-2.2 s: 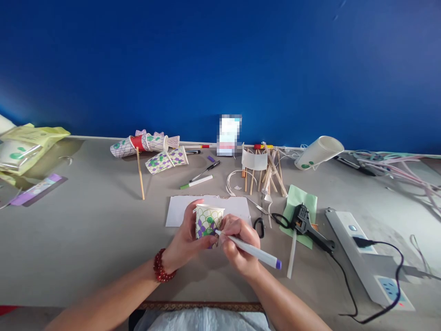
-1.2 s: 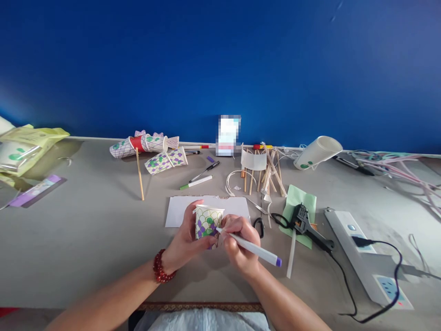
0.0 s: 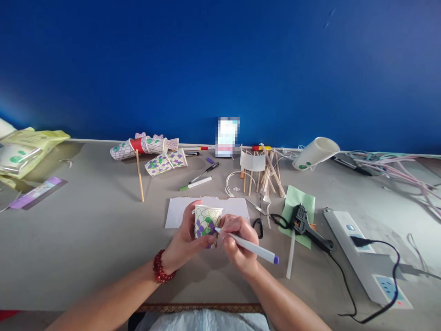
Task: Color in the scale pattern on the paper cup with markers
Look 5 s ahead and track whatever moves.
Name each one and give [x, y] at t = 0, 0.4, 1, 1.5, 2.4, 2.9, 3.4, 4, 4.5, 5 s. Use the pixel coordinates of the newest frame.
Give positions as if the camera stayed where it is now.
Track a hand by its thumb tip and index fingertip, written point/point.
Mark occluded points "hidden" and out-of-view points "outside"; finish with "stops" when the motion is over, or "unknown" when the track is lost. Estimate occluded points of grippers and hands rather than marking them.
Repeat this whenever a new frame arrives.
white marker with purple end: [248, 246] [248, 246] [249, 245] [248, 244] [247, 246] [247, 247] [255, 238] [253, 243] [248, 252] [248, 250]
right hand: [226, 233]/[226, 238] [226, 234]/[226, 240] [228, 234]/[227, 237] [226, 231]/[226, 236] [223, 235]/[224, 242] [225, 235]/[225, 242] [233, 224]/[236, 230] [229, 232]/[232, 236] [223, 238]/[224, 245] [224, 235]/[225, 240]

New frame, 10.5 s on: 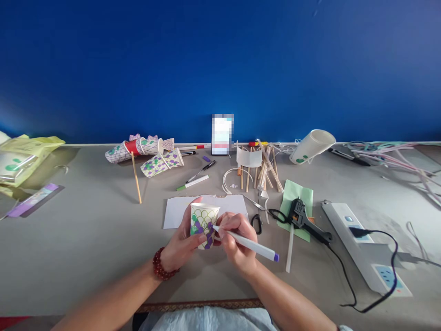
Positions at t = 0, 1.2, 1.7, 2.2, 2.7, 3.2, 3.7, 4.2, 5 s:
paper cup with purple and green scales: [204, 225] [204, 226] [204, 225] [204, 226] [204, 225] [204, 225] [199, 219] [196, 219] [202, 221]
white marker with purple end: [247, 243] [248, 242] [246, 243] [247, 242] [248, 242] [249, 240] [250, 233] [251, 231] [249, 229]
left hand: [206, 232]/[199, 195] [206, 233]/[200, 195] [206, 233]/[199, 195] [206, 233]/[199, 194] [206, 233]/[200, 195] [204, 233]/[199, 195] [191, 218]/[205, 206] [192, 222]/[199, 193] [199, 224]/[198, 194]
right hand: [223, 230]/[224, 236] [225, 231]/[226, 236] [223, 232]/[224, 237] [224, 230]/[225, 237] [224, 231]/[225, 237] [227, 228]/[227, 232] [229, 219]/[230, 222] [229, 219]/[231, 222] [223, 218]/[225, 224]

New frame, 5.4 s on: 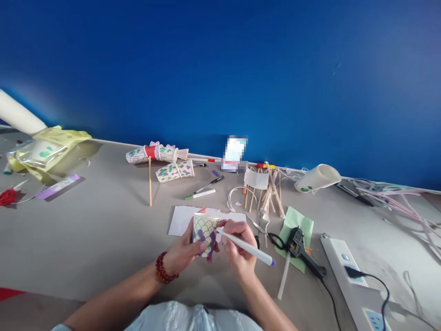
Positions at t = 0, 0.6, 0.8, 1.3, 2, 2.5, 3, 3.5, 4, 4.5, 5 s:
white marker with purple end: [246, 246] [242, 244] [241, 244] [237, 248] stops
left hand: [207, 243]/[205, 206] [207, 238]/[199, 206] [207, 237]/[197, 206] [208, 232]/[201, 209] [207, 235]/[203, 214] stops
right hand: [225, 233]/[226, 238] [225, 233]/[224, 236] [224, 233]/[223, 237] [220, 238]/[219, 241] [218, 238]/[217, 242] [215, 238]/[214, 243] [217, 236]/[215, 240] stops

